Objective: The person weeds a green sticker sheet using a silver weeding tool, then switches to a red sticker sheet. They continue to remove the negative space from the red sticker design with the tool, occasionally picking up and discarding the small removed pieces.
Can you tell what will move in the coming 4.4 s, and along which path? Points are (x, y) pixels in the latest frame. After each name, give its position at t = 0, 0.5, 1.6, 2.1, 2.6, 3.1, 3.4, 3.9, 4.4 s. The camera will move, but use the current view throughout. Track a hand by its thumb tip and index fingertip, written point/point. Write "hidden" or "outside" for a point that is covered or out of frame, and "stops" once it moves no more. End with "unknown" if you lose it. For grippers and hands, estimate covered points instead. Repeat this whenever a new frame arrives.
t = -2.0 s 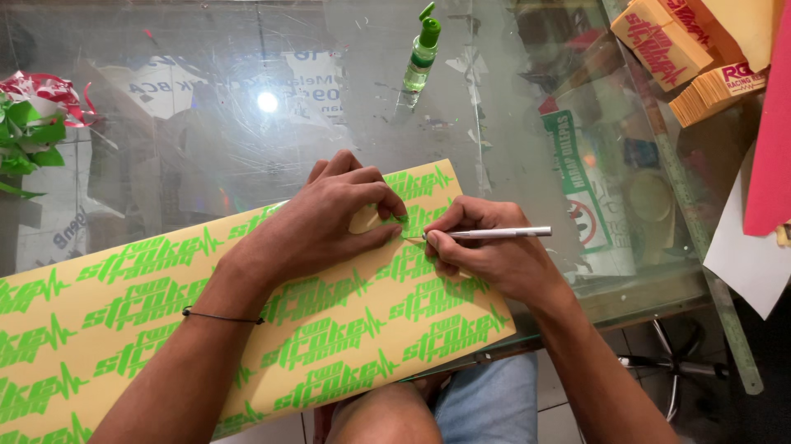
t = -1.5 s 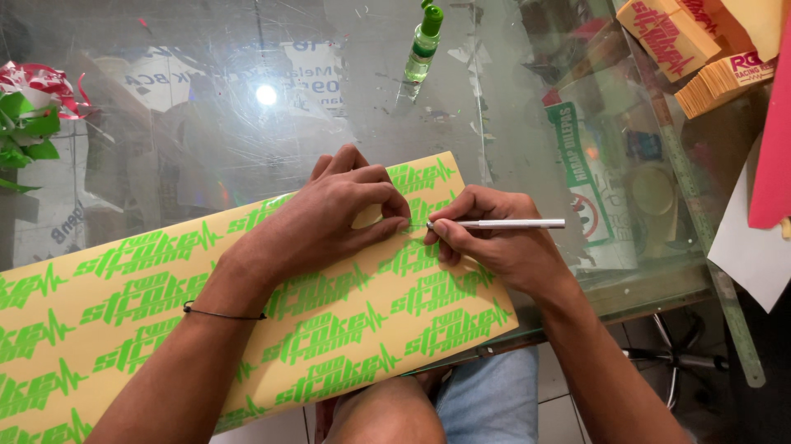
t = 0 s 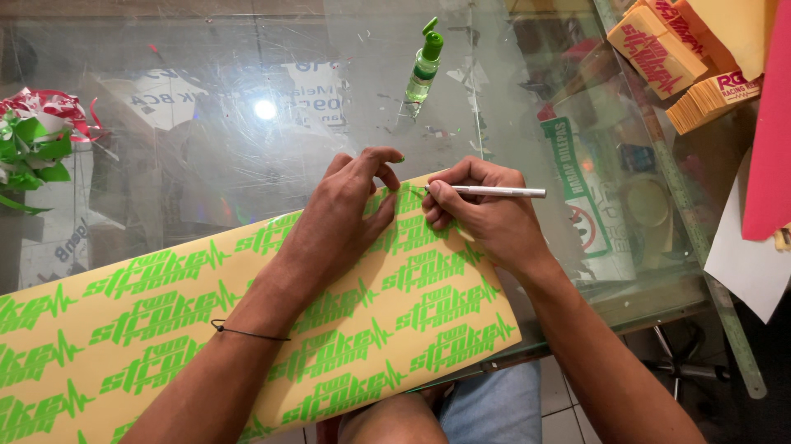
yellow sheet with green stickers: (294, 314) (295, 317) (292, 318) (289, 321) (289, 321) (282, 323) (277, 325) (271, 326) (271, 325)
silver weeding tool: (487, 191) (487, 189) (487, 207) (479, 202) (480, 202) (487, 210) (460, 233) (458, 231) (476, 211)
small green vinyl scraps: (400, 159) (401, 159) (395, 177) (390, 185) (392, 188) (386, 184) (383, 182) (371, 172) hidden
left hand: (391, 208)/(402, 164) (391, 207)/(403, 165) (392, 191)/(391, 183) (387, 215)/(386, 197) (387, 208)/(390, 197) (388, 202)/(384, 204) (377, 173)/(378, 194) (363, 158)/(367, 188) (383, 206)/(377, 219)
right hand: (433, 192)/(429, 190) (433, 190)/(429, 188) (430, 210)/(427, 206) (424, 216)/(422, 214) (425, 216)/(423, 214) (428, 220)/(425, 215) (408, 255)/(404, 248) (410, 251)/(402, 246) (424, 221)/(419, 209)

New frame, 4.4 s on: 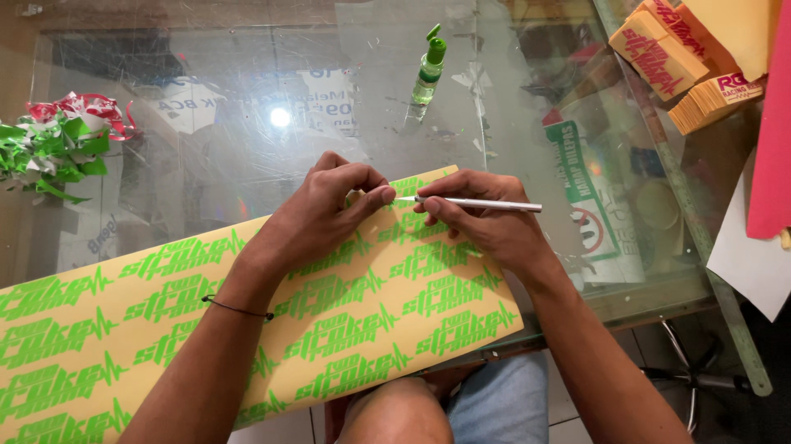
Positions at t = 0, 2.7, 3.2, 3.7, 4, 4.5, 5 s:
yellow sheet with green stickers: (284, 306) hidden outside outside outside outside outside
silver weeding tool: (476, 203) hidden outside outside outside outside outside
red sticker sheet: (774, 148) (774, 148) (774, 148) (774, 148) (774, 148) outside outside
left hand: (389, 198)/(384, 211) (490, 348)/(475, 340) (491, 345)/(476, 365) (489, 342)/(473, 337) (492, 344)/(476, 364) (508, 353)/(488, 361) (485, 353)/(477, 362)

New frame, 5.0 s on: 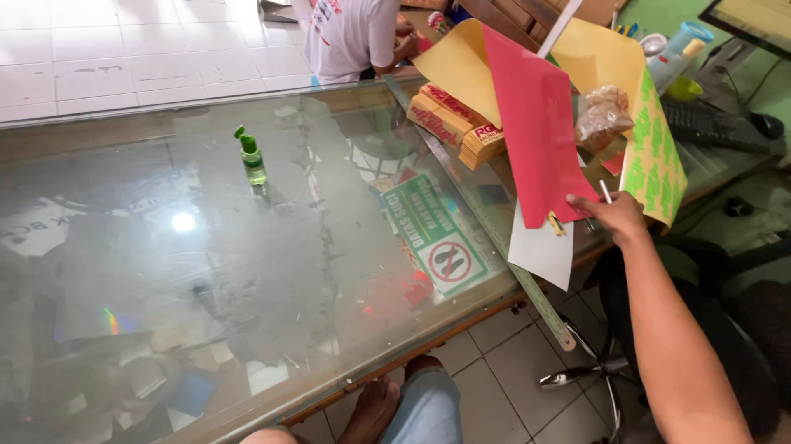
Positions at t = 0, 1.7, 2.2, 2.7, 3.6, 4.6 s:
silver weeding tool: (606, 192) hidden hidden hidden (378, 188) (393, 233)
red sticker sheet: (538, 123) hidden (513, 243) (279, 309) (197, 353) (230, 344)
small green vinyl scraps: hidden outside (172, 437) hidden hidden hidden
left hand: (394, 392)/(391, 405) outside outside/(193, 402) unknown

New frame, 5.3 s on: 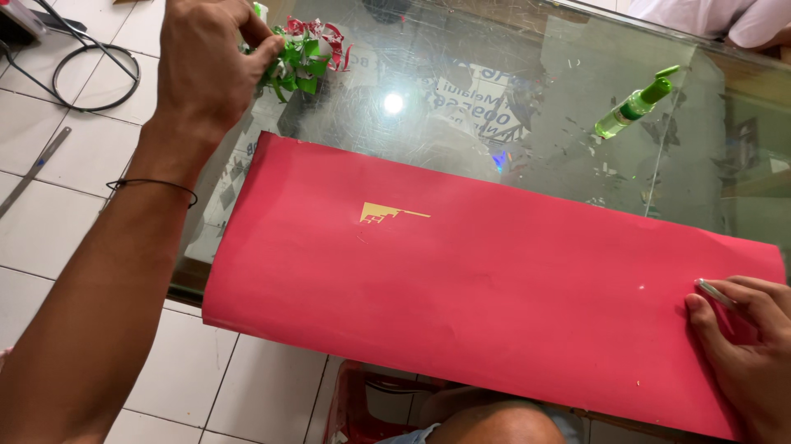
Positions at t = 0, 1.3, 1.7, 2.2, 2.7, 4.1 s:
left hand: (286, 45)/(271, 54) (267, 44)/(259, 31) (264, 24)/(258, 28) (250, 25)/(258, 32) (243, 22)/(261, 20) (259, 18)/(266, 16)

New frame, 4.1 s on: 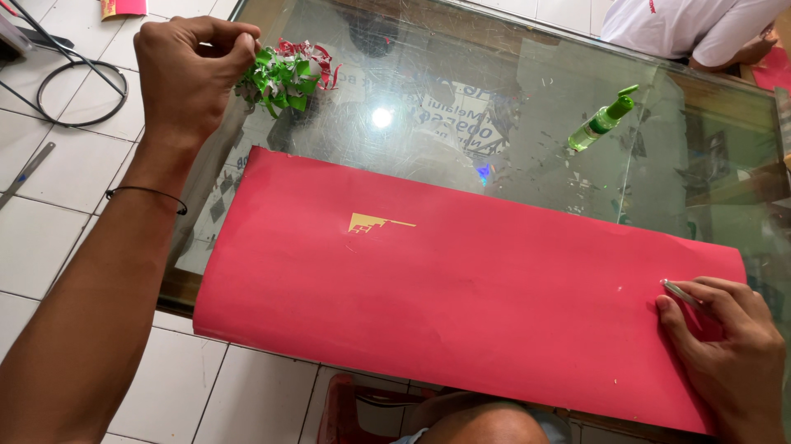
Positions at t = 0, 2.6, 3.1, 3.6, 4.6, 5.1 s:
silver weeding tool: (685, 296) hidden hidden outside outside outside
red sticker sheet: (470, 286) (433, 274) (441, 266) (536, 281) (566, 261) (566, 258)
small green flip-cap bottle: (599, 123) hidden hidden outside outside outside
left hand: (253, 43)/(260, 41) (382, 303)/(391, 271) (368, 305)/(376, 268) (514, 326)/(532, 301) (633, 373)/(658, 304) (634, 337)/(654, 295)

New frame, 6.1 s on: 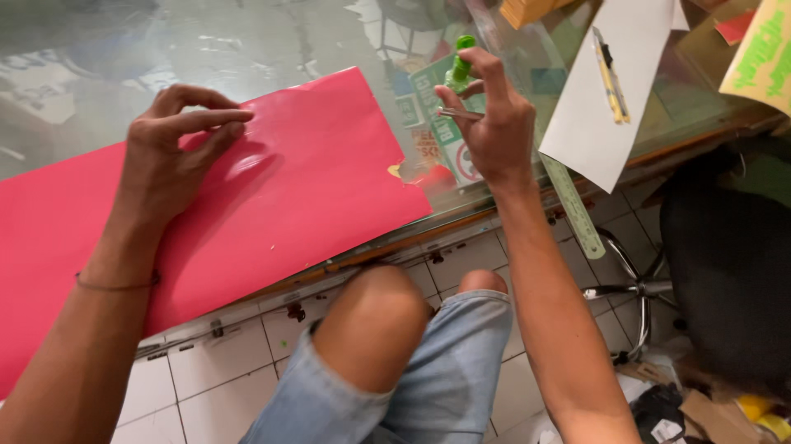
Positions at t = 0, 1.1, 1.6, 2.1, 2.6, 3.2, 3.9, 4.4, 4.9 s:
silver weeding tool: (460, 113) (524, 100) (438, 118) (390, 188) (356, 228) (318, 225) (331, 218) (368, 209) (366, 227)
red sticker sheet: (185, 222) (135, 231) (160, 208) stops
small green flip-cap bottle: (459, 72) (504, 77) (440, 97) stops
left hand: (243, 136)/(248, 122) (244, 141)/(262, 142) (285, 176)/(283, 141) (286, 178)/(284, 140) (282, 169)/(282, 140) (275, 155)/(283, 138) (276, 159)/(287, 141) stops
right hand: (437, 96)/(464, 67) (497, 58)/(527, 52) (421, 112)/(449, 71) (398, 196)/(365, 142) (378, 218)/(345, 163) (342, 215)/(306, 159) (352, 199)/(324, 152) (380, 214)/(354, 155) (379, 206)/(359, 163)

